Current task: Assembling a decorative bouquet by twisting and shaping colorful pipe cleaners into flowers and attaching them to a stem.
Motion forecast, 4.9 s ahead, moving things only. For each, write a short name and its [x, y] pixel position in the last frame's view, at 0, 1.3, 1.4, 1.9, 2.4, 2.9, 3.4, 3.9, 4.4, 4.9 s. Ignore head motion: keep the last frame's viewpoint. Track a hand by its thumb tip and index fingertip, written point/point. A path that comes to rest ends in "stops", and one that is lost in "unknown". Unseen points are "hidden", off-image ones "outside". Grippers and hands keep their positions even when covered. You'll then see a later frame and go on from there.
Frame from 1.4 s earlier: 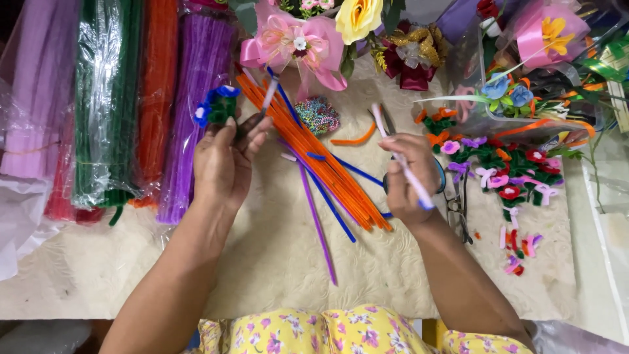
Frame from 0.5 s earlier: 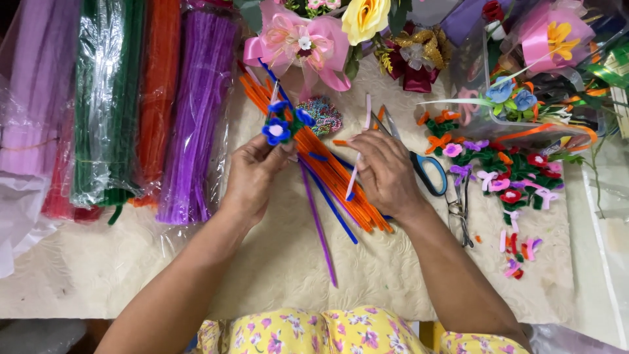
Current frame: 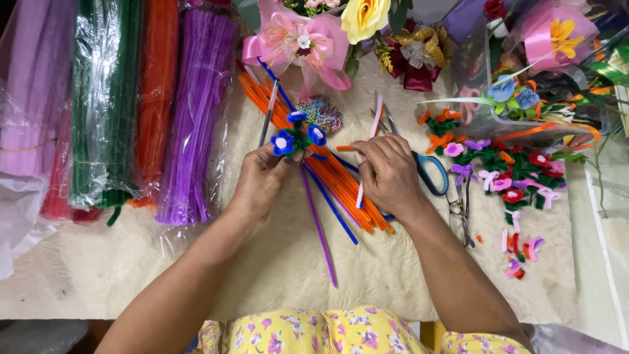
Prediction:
blue pipe cleaner flower bouquet: [298, 137] [318, 146] [321, 147] [329, 151] [330, 152] [330, 151] [316, 133] [345, 163] [342, 161] [325, 144]
short orange pipe cleaner: [348, 148] [387, 155] [385, 160] [362, 181] [350, 183] [342, 166] [355, 146] [312, 160] [310, 167] [292, 155]
left hand: [301, 151]/[303, 152] [320, 167]/[309, 154] [324, 169]/[312, 159] [341, 186]/[342, 178] [335, 190]/[340, 194] [328, 177]/[313, 156] [313, 156]/[312, 151] [331, 181]/[326, 154] [332, 181]/[325, 163] [319, 162]/[317, 155]
right hand: [357, 155]/[350, 145] [413, 133]/[395, 134] [409, 132]/[392, 136] [385, 151]/[368, 155] [356, 181]/[346, 165] [368, 166]/[356, 172] [382, 160]/[364, 168] [345, 172]/[345, 188] [337, 175]/[344, 203] [338, 174]/[328, 180]

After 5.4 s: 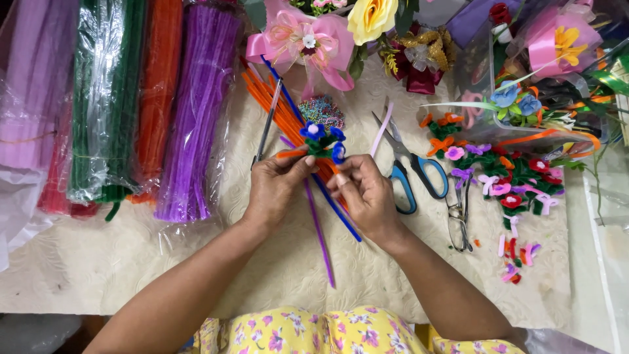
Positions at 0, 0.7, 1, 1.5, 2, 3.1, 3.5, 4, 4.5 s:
blue pipe cleaner flower bouquet: [323, 143] [337, 158] [339, 158] [338, 157] [340, 159] [337, 171] stops
short orange pipe cleaner: [301, 153] [324, 166] [332, 175] [332, 177] [331, 176] [332, 188] [332, 190] [342, 194] [354, 181]
left hand: [314, 159]/[312, 152] [320, 174]/[326, 151] [322, 180]/[330, 159] [322, 182]/[329, 164] [319, 177]/[327, 160] [331, 201]/[341, 192] [332, 205]/[340, 198] [337, 211]/[341, 200] [332, 207]/[342, 191]
right hand: [340, 177]/[337, 170] [333, 187]/[327, 184] [342, 182]/[338, 178] [337, 179]/[328, 169] [341, 173]/[332, 173] [351, 193]/[344, 195] [356, 193]/[348, 196] [357, 192]/[348, 194] [369, 193]/[356, 194]

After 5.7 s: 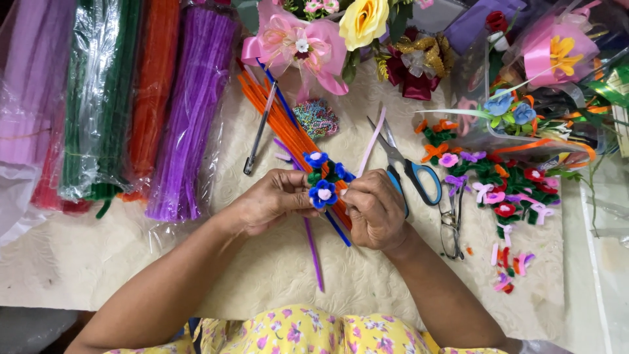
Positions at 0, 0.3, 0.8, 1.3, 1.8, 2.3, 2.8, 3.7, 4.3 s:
blue pipe cleaner flower bouquet: [325, 180] [331, 173] [323, 169] [316, 160] [322, 156] [312, 148] [313, 153] [328, 188] [305, 144]
short orange pipe cleaner: [340, 186] [346, 192] [348, 186] [350, 181] [351, 175] hidden hidden hidden [320, 177]
left hand: [322, 199]/[324, 195] [318, 192]/[321, 191] [317, 181]/[321, 179] [314, 174]/[313, 173] [320, 175]/[322, 174] [316, 172]/[314, 169] [320, 176]/[319, 168] [315, 169]/[325, 172] [314, 169]/[313, 172]
right hand: [351, 193]/[341, 199] [355, 192]/[348, 198] [347, 189]/[338, 198] [326, 190]/[336, 183] [332, 175]/[341, 180] [330, 172]/[330, 178] [325, 170]/[335, 180] [332, 174]/[322, 171] [322, 172]/[319, 168]

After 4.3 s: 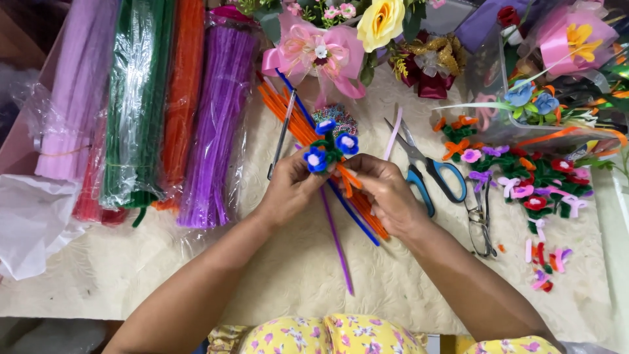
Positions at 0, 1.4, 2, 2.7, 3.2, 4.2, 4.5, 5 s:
blue pipe cleaner flower bouquet: [329, 147] [342, 151] [339, 155] [343, 152] stops
short orange pipe cleaner: [346, 178] [347, 183] [342, 180] [352, 189] [357, 190] [355, 185] stops
left hand: [341, 169]/[340, 173] [339, 174]/[346, 169] [333, 177]/[339, 166] [342, 172]/[355, 168] [343, 173]/[350, 169] [344, 172]/[341, 166] [342, 170]/[339, 168] [342, 171]/[336, 170]
right hand: [347, 173]/[343, 170] [348, 183]/[341, 186] [346, 187]/[339, 191] [358, 182]/[346, 183] [359, 182]/[354, 186] stops

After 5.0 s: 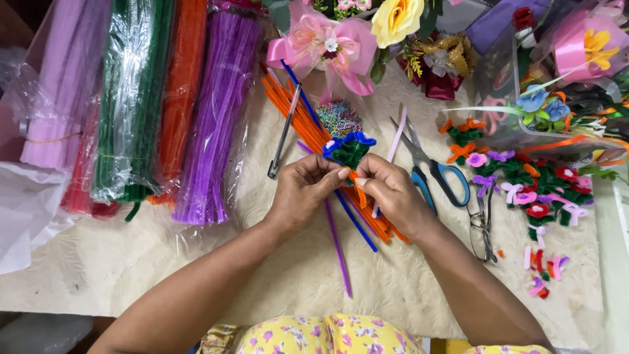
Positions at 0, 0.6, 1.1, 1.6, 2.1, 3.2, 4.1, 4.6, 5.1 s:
short orange pipe cleaner: [357, 185] [353, 190] [345, 188] [351, 188] [345, 197] [349, 176] stops
left hand: [346, 171]/[340, 169] [350, 173]/[342, 170] [343, 171]/[337, 166] [345, 171]/[341, 169] [348, 175]/[343, 170] [348, 179]/[344, 169] [348, 173]/[353, 166] [353, 182]/[358, 165] [353, 181]/[350, 164]
right hand: [362, 181]/[361, 186] [357, 183]/[355, 187] [348, 183]/[351, 176] [347, 188]/[339, 179] [347, 189]/[340, 185] [355, 182]/[355, 186] [359, 175]/[362, 179] [356, 175]/[358, 179] [355, 174]/[357, 176]

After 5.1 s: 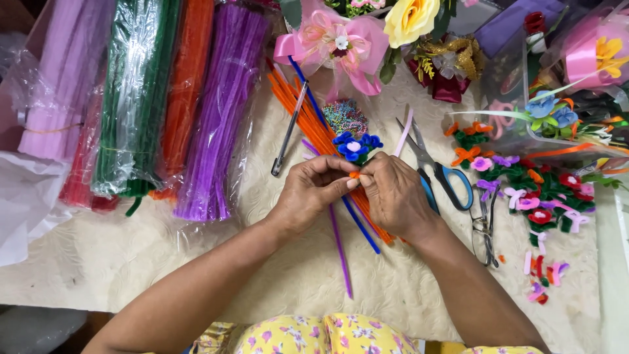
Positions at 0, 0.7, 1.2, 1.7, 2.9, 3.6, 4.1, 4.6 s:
blue pipe cleaner flower bouquet: [357, 148] [358, 152] [359, 150] [356, 147] [349, 160] [336, 146] [344, 154] [345, 154]
left hand: [359, 183]/[356, 165] [353, 172]/[351, 169] [352, 176]/[349, 170] [348, 172]/[346, 167] [343, 173]/[348, 171] [342, 165]/[341, 159] [348, 169]/[348, 170] [343, 167]/[341, 176]
right hand: [363, 176]/[363, 177] [361, 176]/[360, 181] [363, 175]/[363, 177] [367, 168]/[358, 176] [364, 169]/[360, 174] [349, 177]/[354, 179] [361, 167]/[361, 185] [354, 170]/[353, 172]

